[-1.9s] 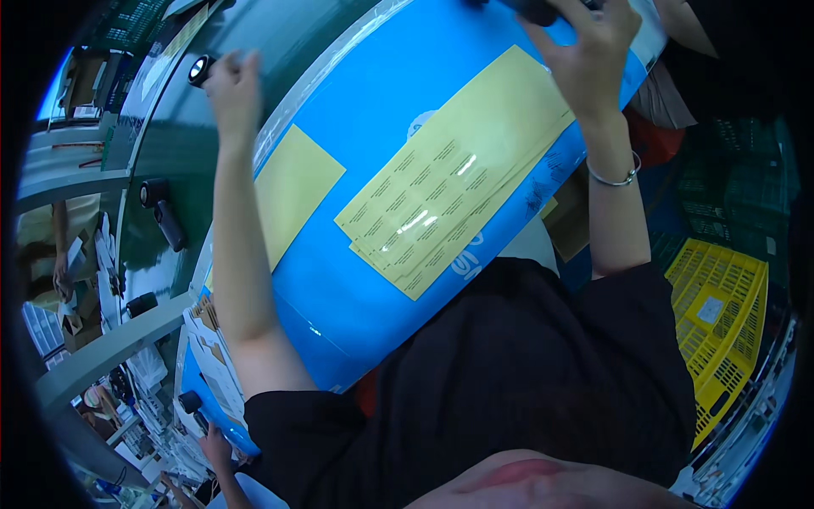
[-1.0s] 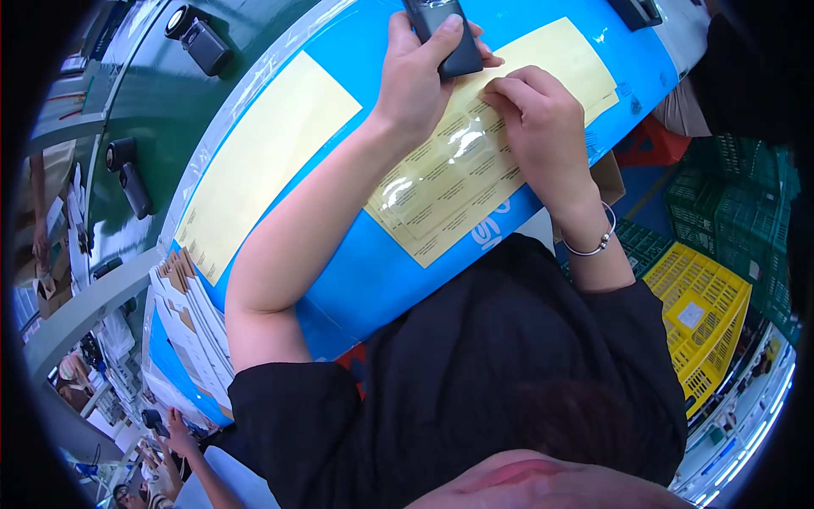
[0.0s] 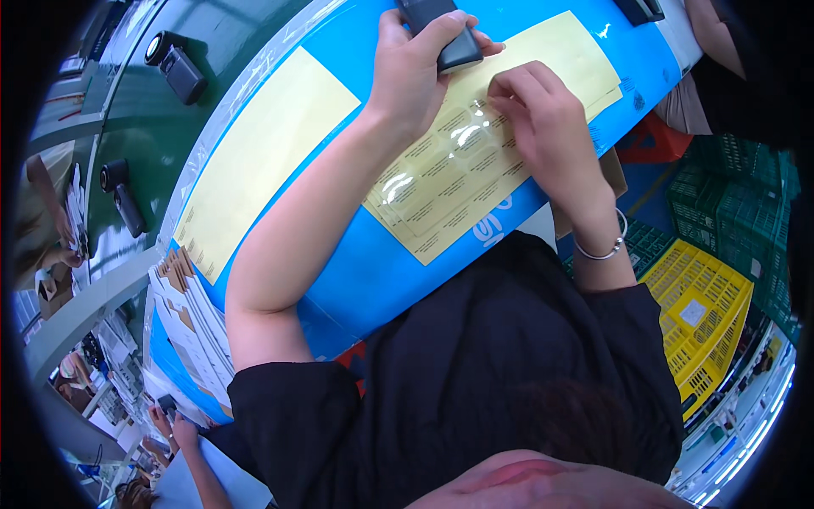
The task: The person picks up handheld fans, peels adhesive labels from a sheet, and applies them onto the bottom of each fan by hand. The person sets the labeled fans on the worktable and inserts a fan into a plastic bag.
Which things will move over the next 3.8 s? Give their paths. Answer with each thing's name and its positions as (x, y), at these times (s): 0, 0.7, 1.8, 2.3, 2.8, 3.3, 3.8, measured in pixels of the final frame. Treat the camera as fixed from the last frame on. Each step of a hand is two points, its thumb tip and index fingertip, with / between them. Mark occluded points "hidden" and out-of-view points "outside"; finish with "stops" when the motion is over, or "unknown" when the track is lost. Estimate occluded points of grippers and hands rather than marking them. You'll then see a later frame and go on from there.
black handheld fan: (441, 28) (434, 112) (388, 123) outside (229, 6) stops
black handheld fan: (636, 10) (636, 10) (636, 10) outside outside (448, 35) (451, 57)
small clear adhesive label: (485, 102) (539, 114) (505, 115) hidden hidden hidden hidden
left hand: (456, 14)/(446, 6) (462, 19)/(501, 29) (441, 31)/(477, 44) outside outside (460, 30)/(472, 34) (457, 26)/(465, 28)
right hand: (504, 100)/(503, 83) (597, 110)/(585, 72) (534, 93)/(547, 51) (626, 8)/(657, 3) (532, 9)/outside (515, 108)/(520, 99) (513, 112)/(509, 106)

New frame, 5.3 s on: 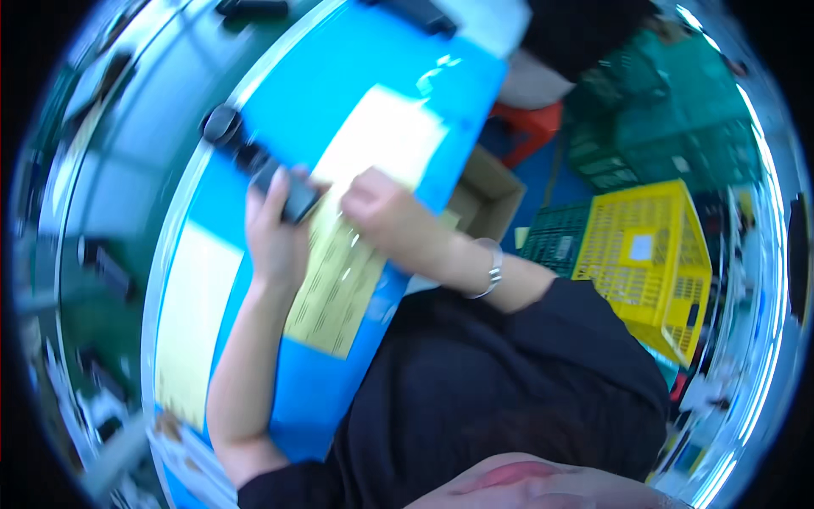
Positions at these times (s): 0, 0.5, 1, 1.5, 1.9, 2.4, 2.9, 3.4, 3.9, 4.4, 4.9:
black handheld fan: (261, 165) (265, 163) (261, 158) (248, 196) (185, 338) (189, 350) (199, 336) (203, 320) (138, 157) (99, 205) (99, 205)
black handheld fan: (252, 9) (252, 9) (252, 9) (252, 9) (252, 9) (252, 9) (252, 9) (252, 9) (252, 9) (162, 86) (205, 117)
small clear adhesive label: hidden hidden hidden (348, 168) (296, 250) (296, 250) (300, 247) (310, 232) hidden hidden hidden
left hand: (275, 173)/(280, 164) (264, 173)/(275, 161) (264, 170)/(273, 157) (248, 175)/(277, 157) (218, 210)/(264, 188) (226, 217)/(266, 206) (235, 215)/(277, 200) (238, 209)/(284, 189) (141, 161)/(150, 157) (180, 85)/(168, 86) (211, 129)/(226, 122)
right hand: (356, 219)/(352, 215) (348, 219)/(345, 208) (347, 212)/(342, 202) (364, 161)/(357, 150) (322, 225)/(315, 203) (320, 237)/(313, 213) (322, 230)/(312, 205) (297, 251)/(308, 201) (402, 75)/(410, 60) (368, 164)/(366, 142) (389, 148)/(386, 109)

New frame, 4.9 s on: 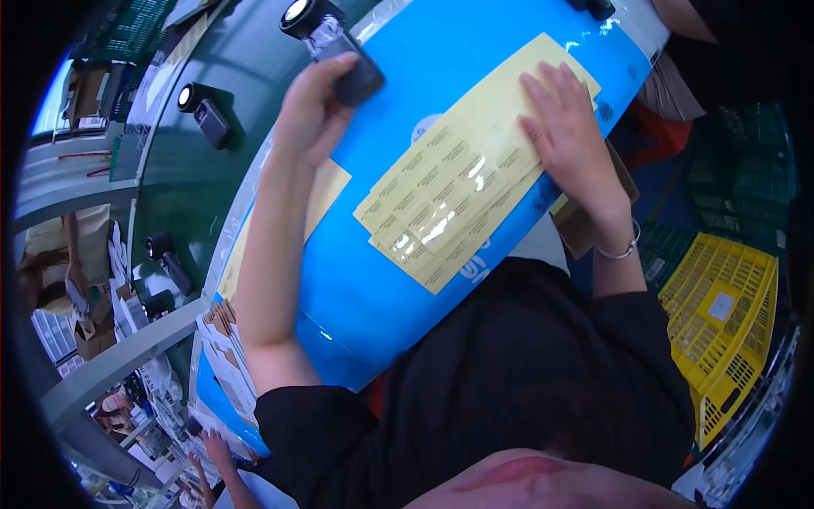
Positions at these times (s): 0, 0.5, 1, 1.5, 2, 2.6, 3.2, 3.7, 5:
black handheld fan: (334, 51) (424, 111) (424, 118) (427, 99) (382, 196) (375, 192) (328, 184) (219, 83) (176, 205)
black handheld fan: outside outside outside outside outside outside outside outside (356, 121)
small clear adhesive label: hidden hidden hidden (557, 93) (473, 180) (469, 174) hidden hidden hidden
left hand: (338, 60)/(354, 54) (465, 149)/(444, 107) (463, 156)/(441, 114) (437, 90)/(451, 78) (365, 124)/(419, 120) (382, 133)/(419, 136) (406, 103)/(426, 104) (224, 84)/(224, 93) (376, 127)/(374, 116)
right hand: (521, 120)/(526, 80) (519, 151)/(519, 145) (514, 162)/(512, 151) (596, 104)/(586, 84) (518, 171)/(510, 146) (508, 164)/(500, 141) (469, 118)/(484, 71) (546, 105)/(557, 68) (448, 127)/(446, 127)

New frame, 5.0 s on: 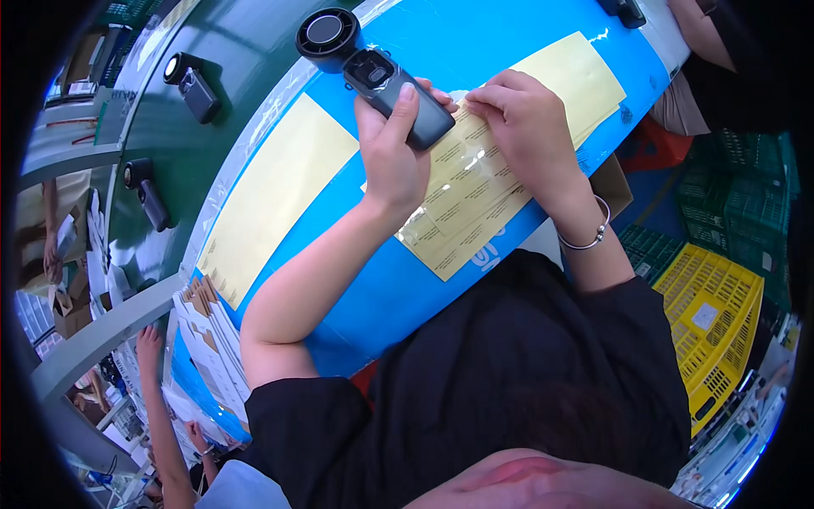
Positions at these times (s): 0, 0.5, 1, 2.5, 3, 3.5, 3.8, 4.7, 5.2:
black handheld fan: (378, 81) (370, 81) (378, 77) (396, 140) (304, 135) (167, 54) (163, 102) (115, 160) (115, 160)
black handheld fan: (262, 31) (262, 31) (262, 31) (262, 31) (262, 31) (262, 31) (262, 31) (323, 30) (329, 38)
small clear adhesive label: hidden hidden (461, 106) (499, 140) hidden hidden hidden hidden hidden
left hand: (408, 86)/(404, 76) (402, 84)/(391, 75) (408, 79)/(405, 74) (380, 65)/(437, 78) (426, 42)/(442, 48) (211, 43)/(204, 45) (186, 93)/(171, 106) (357, 28)/(348, 23) (341, 32)/(346, 34)
right hand: (480, 100)/(476, 101) (476, 110)/(472, 104) (479, 107)/(474, 98) (535, 132)/(531, 99) (513, 55)/(509, 23) (461, 94)/(457, 78) (439, 118)/(440, 118) (441, 131)/(443, 128) outside

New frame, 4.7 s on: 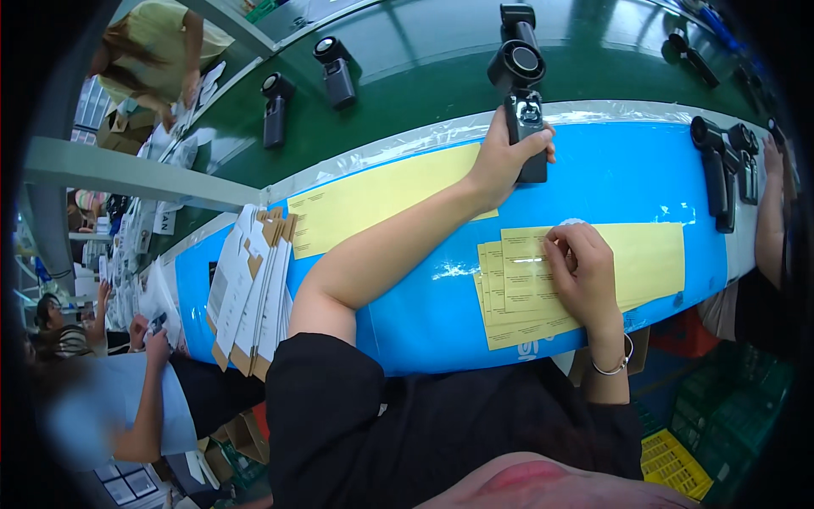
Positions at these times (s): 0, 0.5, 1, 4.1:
black handheld fan: (524, 112) (525, 121) (536, 163) (550, 186)
black handheld fan: (518, 25) (518, 25) (620, 55) (665, 179)
left hand: (549, 131)/(541, 119) (539, 126)/(535, 126) (544, 176)/(527, 144) outside
right hand: (554, 244)/(557, 242) (551, 51)/(570, 31) (589, 90)/(626, 50) unknown

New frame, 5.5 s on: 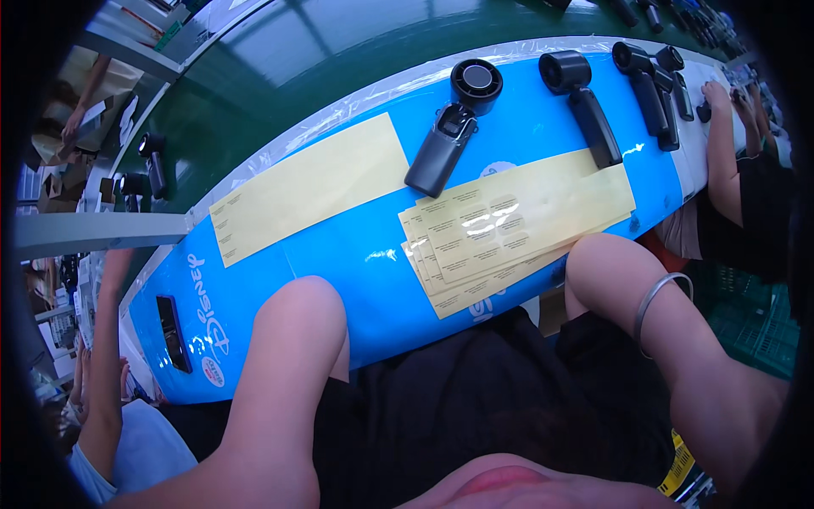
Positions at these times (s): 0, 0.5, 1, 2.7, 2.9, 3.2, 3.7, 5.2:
black handheld fan: (452, 127) (452, 127) (452, 127) (452, 127) (452, 127) (452, 127) (452, 127) (387, 88)
black handheld fan: outside outside outside outside outside outside outside (548, 85)

